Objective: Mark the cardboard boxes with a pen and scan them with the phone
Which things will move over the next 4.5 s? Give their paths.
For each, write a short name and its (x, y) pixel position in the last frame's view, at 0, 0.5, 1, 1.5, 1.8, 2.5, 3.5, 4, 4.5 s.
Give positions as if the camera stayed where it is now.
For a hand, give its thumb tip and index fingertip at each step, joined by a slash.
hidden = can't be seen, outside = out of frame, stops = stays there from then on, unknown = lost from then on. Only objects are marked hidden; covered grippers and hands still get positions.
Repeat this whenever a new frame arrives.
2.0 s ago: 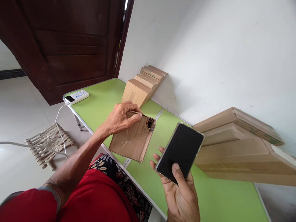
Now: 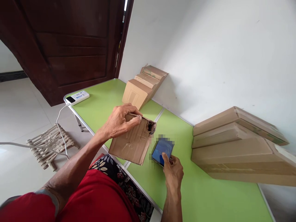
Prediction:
small cardboard box: (132, 139) (130, 144) (118, 131) (127, 103) (130, 98) stops
tall cardboard box with white label: (241, 162) (241, 162) (241, 162) (241, 162) (241, 162) (245, 163) (223, 187) (187, 163) (190, 160)
left hand: (138, 118)/(142, 120) (141, 119)/(139, 129) (94, 139)/(107, 129) (121, 113)/(117, 109) (120, 105)/(119, 103) (154, 131)/(148, 119) unknown
right hand: (163, 151)/(167, 157) (148, 155)/(138, 157) (128, 147)/(126, 138) (127, 119)/(135, 112) (128, 115)/(136, 107) (254, 153)/(271, 150) outside/(236, 204) (204, 188)/(206, 166) (153, 180)/(179, 160)

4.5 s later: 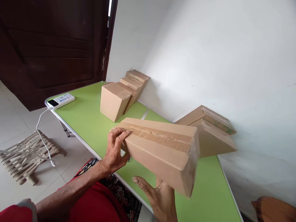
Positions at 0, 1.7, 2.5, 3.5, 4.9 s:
black and clear pen: (132, 142) (132, 142) (132, 142) (132, 142) (165, 158)
tall cardboard box with white label: (160, 151) (121, 174) (112, 186) (112, 183) (113, 186)
left hand: (127, 147)/(130, 131) (134, 141)/(129, 121) (124, 146)/(129, 141) (123, 169)/(123, 136) (125, 169)/(125, 138)
right hand: (137, 176)/(159, 155) (136, 138)/(141, 133) (129, 146)/(132, 144) (130, 149)/(134, 155) (147, 144)/(146, 146)

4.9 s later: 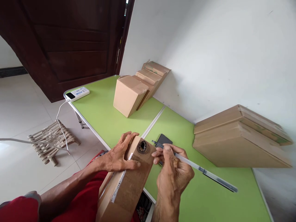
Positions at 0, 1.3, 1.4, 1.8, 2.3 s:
black smartphone: (164, 142) (164, 142) (164, 142) (180, 152) (179, 165)
black and clear pen: (194, 165) (163, 139) (163, 139) (162, 143) (162, 143)
tall cardboard box with white label: (126, 182) (123, 178) (125, 178) (126, 180) (128, 173)
left hand: (139, 167)/(140, 135) (136, 160)/(137, 133) (138, 162)/(139, 134) (138, 165)/(136, 134) (133, 157)/(133, 134)
right hand: (166, 144)/(165, 147) (163, 144)/(163, 143) (161, 145)/(162, 144) (170, 153)/(186, 162) (170, 166)/(172, 166)

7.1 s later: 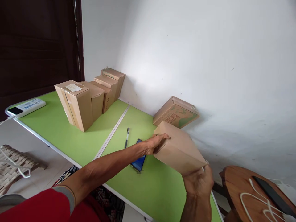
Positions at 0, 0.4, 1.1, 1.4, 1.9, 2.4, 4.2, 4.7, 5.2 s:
plain cardboard box with torn corner: (179, 149) (147, 150) (95, 143) (111, 145) (92, 158) (105, 157) (95, 160) (94, 162) (91, 167)
left hand: (172, 139)/(163, 137) (123, 148)/(131, 134) (80, 148)/(96, 138) (87, 172)/(94, 127) (85, 151)/(97, 133) (91, 176)/(94, 128) (87, 158)/(91, 140) (91, 154)/(97, 126) (97, 159)/(102, 128)
right hand: (204, 158)/(192, 149) (170, 163)/(160, 152) (119, 164)/(125, 143) (109, 166)/(126, 149) unknown

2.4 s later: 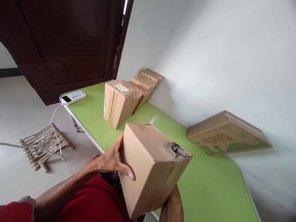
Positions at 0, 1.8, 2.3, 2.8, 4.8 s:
black and clear pen: (160, 142) (160, 142) (160, 142) (160, 142) (187, 143)
plain cardboard box with torn corner: (152, 166) (155, 172) (148, 172) (155, 180) (160, 174)
left hand: (136, 181)/(134, 130) (138, 164)/(136, 143) (141, 161)/(143, 131) (144, 167)/(152, 135) (145, 140)/(149, 134)
right hand: (166, 157)/(160, 156) (180, 164)/(174, 142) (183, 165)/(168, 147) (155, 153)/(172, 149) (186, 146)/(182, 154)

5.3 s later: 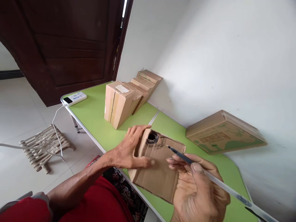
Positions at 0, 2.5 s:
left hand: (155, 158)/(153, 128) (146, 161)/(148, 130)
right hand: (192, 160)/(186, 156) (163, 151)/(168, 153)

